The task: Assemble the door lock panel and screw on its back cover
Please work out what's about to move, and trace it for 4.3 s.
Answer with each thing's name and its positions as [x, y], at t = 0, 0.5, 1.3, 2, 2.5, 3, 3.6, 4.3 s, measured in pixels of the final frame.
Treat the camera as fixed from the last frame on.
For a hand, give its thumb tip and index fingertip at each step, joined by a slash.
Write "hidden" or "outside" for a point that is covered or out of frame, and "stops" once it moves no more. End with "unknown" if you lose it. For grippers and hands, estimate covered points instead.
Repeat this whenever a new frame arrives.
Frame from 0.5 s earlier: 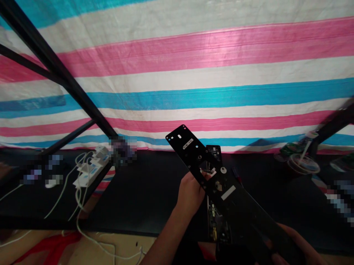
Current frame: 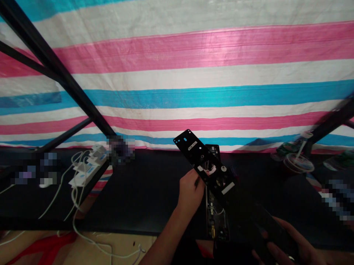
black metal back cover plate: hidden [230, 191] [225, 192] [217, 193] stops
white lock cable: [208, 172] [210, 187] [222, 200] [220, 200] [223, 201] stops
left hand: [205, 175]/[208, 175] [213, 181]/[213, 168] [213, 212]/[219, 195] [213, 196]/[205, 182] [214, 198]/[206, 183] [215, 199]/[207, 184] [216, 199]/[208, 185] [215, 199]/[205, 186]

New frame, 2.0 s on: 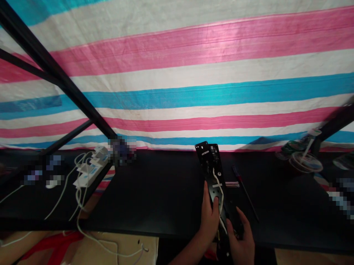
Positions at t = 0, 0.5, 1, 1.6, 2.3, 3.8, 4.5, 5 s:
right hand: [228, 220]/[235, 210] [223, 229]/[232, 211] [226, 232]/[226, 213] [230, 233]/[226, 212] [235, 243]/[228, 236] [228, 230]/[225, 226] [228, 232]/[225, 229] [232, 236]/[226, 230]

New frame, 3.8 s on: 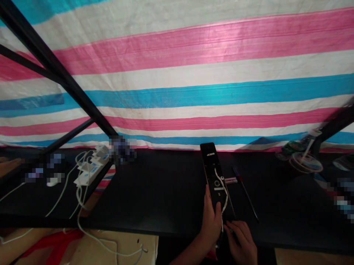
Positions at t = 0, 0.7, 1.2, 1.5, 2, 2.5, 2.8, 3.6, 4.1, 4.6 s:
right hand: [227, 229]/[225, 225] [228, 230]/[225, 228] [232, 235]/[226, 229] [230, 234]/[226, 227] [232, 233]/[226, 228] [230, 231]/[225, 223] [230, 230]/[225, 225] [229, 229]/[226, 225] [230, 230]/[225, 225] [231, 232]/[225, 226]

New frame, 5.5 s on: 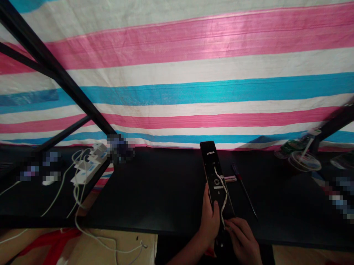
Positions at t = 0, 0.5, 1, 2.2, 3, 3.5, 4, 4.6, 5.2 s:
screwdriver with red and purple handle: [244, 188] [244, 188] [244, 188] [244, 188] [245, 187] [256, 187] [268, 211] [284, 219] [260, 214]
small dark screw: hidden hidden hidden hidden hidden hidden [211, 200] [215, 210] [216, 203]
left hand: [215, 201]/[207, 185] [216, 201]/[207, 185] [215, 201]/[206, 185] [215, 201]/[207, 185] [180, 188]/[183, 184] [184, 189]/[185, 190] [210, 196]/[210, 196] [217, 210]/[214, 211] [218, 203]/[213, 208]
right hand: [230, 230]/[225, 224] [229, 231]/[225, 222] [228, 230]/[224, 226] [226, 226]/[226, 222] [244, 190]/[250, 196] [253, 196]/[253, 195] [244, 209]/[243, 205] [251, 218]/[247, 215] [246, 212]/[242, 209]

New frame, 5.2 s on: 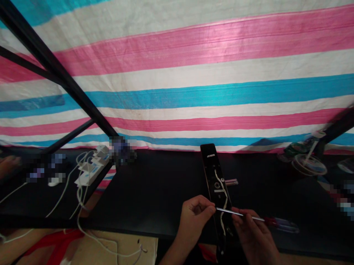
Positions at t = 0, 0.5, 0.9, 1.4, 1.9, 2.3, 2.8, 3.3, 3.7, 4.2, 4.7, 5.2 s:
screwdriver with red and purple handle: [260, 219] [262, 204] [251, 148] [238, 141] [236, 141] [233, 142] [238, 142] [253, 183] [257, 192] [266, 206] [271, 210] [273, 205]
small dark screw: [215, 208] [221, 195] hidden hidden hidden hidden hidden [203, 179] [207, 183] [207, 188] [210, 196] [213, 205]
left hand: [217, 207]/[212, 212] [222, 202]/[218, 190] [217, 202]/[207, 185] [216, 202]/[207, 185] [215, 201]/[206, 185] [214, 201]/[206, 186] [216, 202]/[207, 186] [201, 176]/[198, 172] [205, 184]/[204, 182] [205, 188]/[206, 186] [211, 196]/[208, 194] [213, 206]/[212, 206]
right hand: [247, 217]/[242, 213] [253, 200]/[248, 199] [232, 146]/[229, 147] [225, 141]/[222, 144] [224, 141]/[220, 145] [222, 141]/[218, 146] [223, 140]/[220, 145] [237, 180]/[232, 179] [238, 188]/[234, 186] [239, 199]/[234, 196] [243, 205]/[236, 202] [246, 206]/[238, 206]

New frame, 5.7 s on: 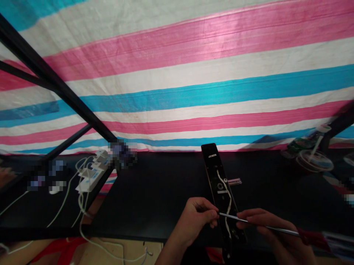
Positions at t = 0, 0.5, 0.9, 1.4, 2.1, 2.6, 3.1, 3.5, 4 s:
screwdriver with red and purple handle: [293, 233] [263, 195] [251, 140] [237, 134] [236, 133] [235, 133] [235, 131] [234, 132] [232, 132]
small dark screw: [218, 213] [219, 205] hidden hidden hidden hidden hidden hidden hidden
left hand: [220, 213]/[217, 213] [221, 211]/[224, 202] [208, 159]/[204, 155] [208, 148]/[203, 145] stops
right hand: [256, 228]/[247, 226] [249, 194]/[242, 198] [232, 140]/[230, 144] [225, 137]/[223, 141] [223, 137]/[222, 141] stops

